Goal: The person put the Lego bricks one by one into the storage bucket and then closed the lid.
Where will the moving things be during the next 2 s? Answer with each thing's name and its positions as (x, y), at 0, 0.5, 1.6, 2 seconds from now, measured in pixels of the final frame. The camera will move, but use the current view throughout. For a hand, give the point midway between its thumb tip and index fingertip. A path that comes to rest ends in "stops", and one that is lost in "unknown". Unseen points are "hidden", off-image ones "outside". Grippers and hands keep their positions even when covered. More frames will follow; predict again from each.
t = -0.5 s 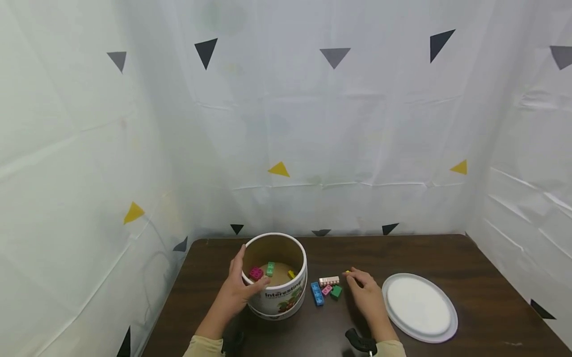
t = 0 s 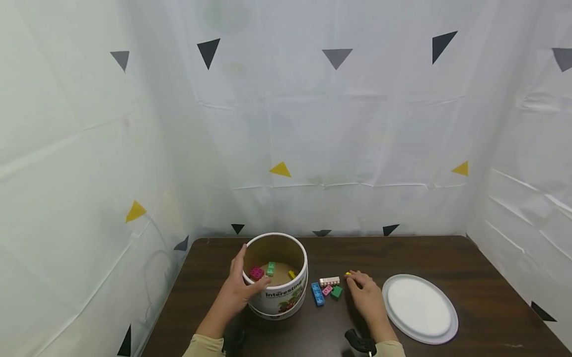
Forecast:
yellow Lego brick: (348, 275) (352, 279) (351, 270) (338, 261)
right hand: (346, 272) (347, 273) (353, 265) (343, 255)

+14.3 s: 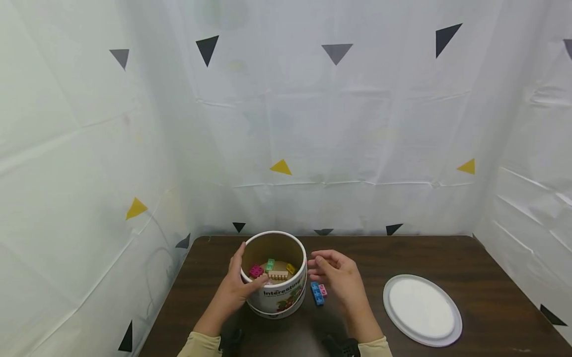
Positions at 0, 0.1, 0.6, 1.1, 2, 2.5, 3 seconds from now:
light pink Lego brick: (323, 290) (323, 290) (323, 290) (323, 290) (319, 288) (321, 288) (324, 257)
right hand: (315, 252) (321, 250) (332, 265) (325, 281) (324, 282) (323, 283) (323, 254)

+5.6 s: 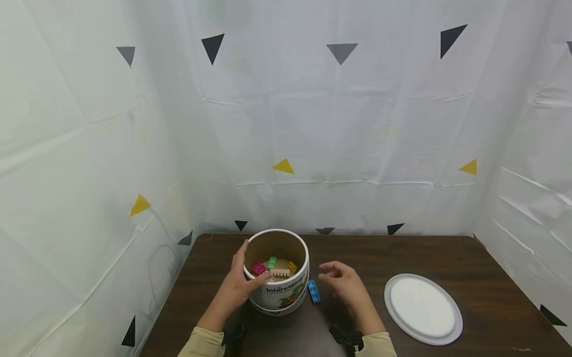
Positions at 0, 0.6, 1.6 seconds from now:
blue Lego brick: (314, 291) (313, 289) (329, 257)
right hand: (320, 268) (310, 284) (331, 257)

